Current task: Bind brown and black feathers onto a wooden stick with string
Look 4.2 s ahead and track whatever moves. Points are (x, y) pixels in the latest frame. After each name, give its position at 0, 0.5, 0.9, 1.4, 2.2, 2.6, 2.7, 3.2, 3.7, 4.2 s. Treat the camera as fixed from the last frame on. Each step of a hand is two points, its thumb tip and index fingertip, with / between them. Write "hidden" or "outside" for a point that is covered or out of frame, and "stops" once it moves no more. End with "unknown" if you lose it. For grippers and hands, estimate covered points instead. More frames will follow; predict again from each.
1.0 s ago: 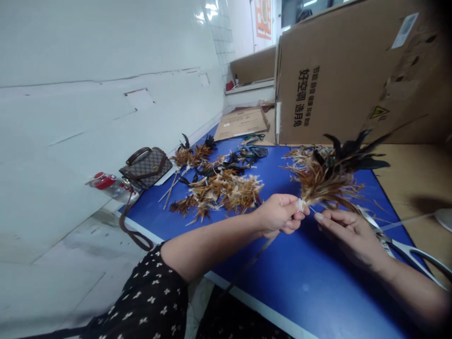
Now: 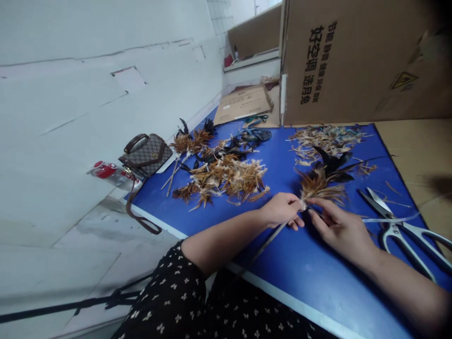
wooden stick with brown and black feathers: (309, 194) (320, 198) (321, 190) (313, 190) (314, 193) (316, 195) (309, 208) (306, 216) (314, 198) (313, 201)
thin white binding string: (371, 220) (372, 220) (315, 197) (309, 199) (316, 208) (320, 201) (309, 198) (346, 183) (302, 180) (311, 184)
left hand: (307, 204)/(305, 209) (301, 211)/(303, 217) (315, 209)/(314, 208) (306, 197)/(304, 198) (318, 207)/(313, 202) (321, 214)/(311, 207) (319, 216)/(313, 211) (314, 215)/(312, 208) (318, 215)/(311, 209) (313, 220)/(304, 211)
right hand: (311, 214)/(306, 204) (309, 212)/(305, 211) (308, 206)/(308, 208) (310, 204)/(312, 207) (313, 207)/(325, 217) (324, 194)/(332, 196) (304, 187)/(310, 193) (281, 186)/(284, 190) (322, 216)/(316, 212) (312, 224)/(311, 225)

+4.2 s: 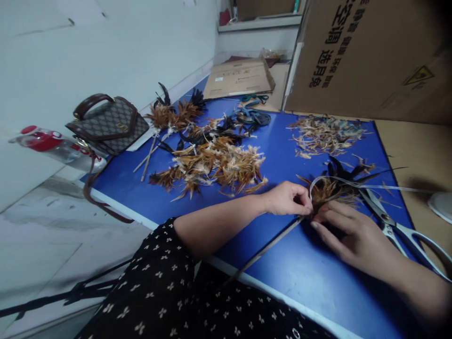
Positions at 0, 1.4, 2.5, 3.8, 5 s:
wooden stick with brown and black feathers: (318, 199) (310, 194) (315, 210) (318, 206) (318, 206)
thin white binding string: (316, 180) (318, 190) (315, 182) (323, 191) (321, 179)
left hand: (314, 218)/(304, 208) (293, 203)/(290, 203) (322, 200)/(303, 200) (317, 215)/(314, 213) (326, 221)/(307, 207)
right hand: (315, 224)/(313, 224) (319, 207)/(320, 212) (320, 208)/(323, 220) (324, 207)/(325, 218) (327, 210)/(325, 219)

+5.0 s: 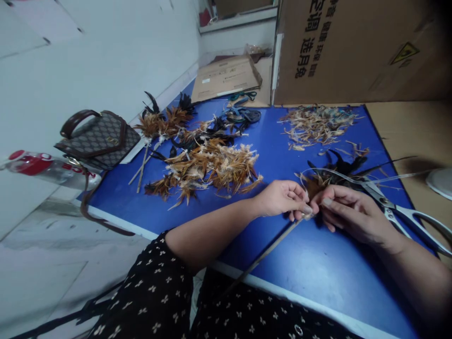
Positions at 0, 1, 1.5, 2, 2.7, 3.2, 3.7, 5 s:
thin white binding string: (314, 170) (317, 176) (321, 178) (318, 181) (325, 184) (334, 195) stops
left hand: (324, 213)/(304, 200) (319, 217)/(310, 212) (319, 208)/(308, 205) (315, 208)/(308, 206) (315, 225)/(313, 226) (312, 220)/(312, 224) (310, 217)/(311, 222) (303, 223)/(303, 220)
right hand: (323, 201)/(323, 211) (315, 218)/(303, 201) (322, 216)/(317, 212) (319, 222)/(308, 216) (316, 220)/(317, 220) (315, 219)/(318, 223) (312, 217)/(315, 221) (311, 217)/(315, 222)

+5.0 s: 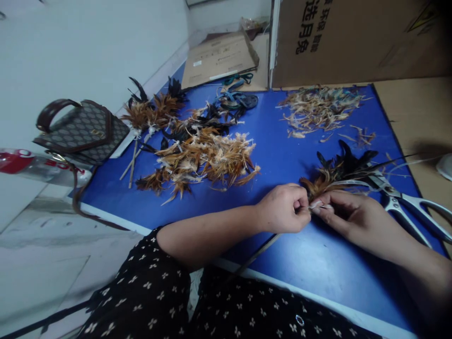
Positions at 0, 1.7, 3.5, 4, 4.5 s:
thin white binding string: (333, 186) (330, 179) (311, 193) stops
left hand: (303, 215)/(302, 212) (323, 206)/(302, 196) (307, 205)/(308, 208) (302, 211)/(304, 212) (304, 210)/(304, 216)

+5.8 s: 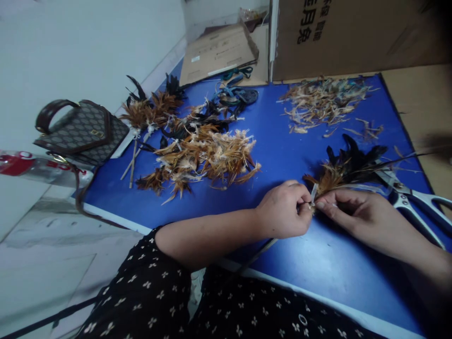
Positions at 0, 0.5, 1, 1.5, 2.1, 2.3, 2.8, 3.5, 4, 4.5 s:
thin white binding string: (314, 192) (315, 206) (319, 196) (320, 194) (314, 189) (311, 188) (311, 199) (311, 197) (314, 206) (313, 204)
left hand: (305, 211)/(307, 206) (313, 210)/(313, 207) (318, 205)/(311, 201) (321, 209)/(311, 195) (334, 207)/(311, 196) (330, 201)/(310, 198) (311, 195)/(308, 193) (312, 209)/(308, 199) (311, 210)/(311, 214) (310, 210)/(307, 215)
right hand: (315, 209)/(319, 211) (317, 207)/(317, 210) (319, 200)/(318, 202) (318, 199)/(320, 205) (317, 201)/(319, 206) (317, 200)/(318, 204) (320, 206)/(315, 201) (315, 208)/(316, 209) (317, 207)/(319, 213) (317, 204)/(316, 214)

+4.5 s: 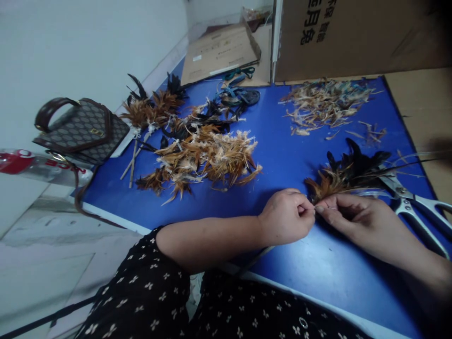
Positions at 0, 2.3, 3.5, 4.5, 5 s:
thin white binding string: (315, 208) (323, 199) (312, 205) stops
left hand: (311, 214)/(309, 219) (313, 213)/(310, 212) (307, 212)/(308, 207) (307, 211)/(308, 213) (307, 210)/(307, 211)

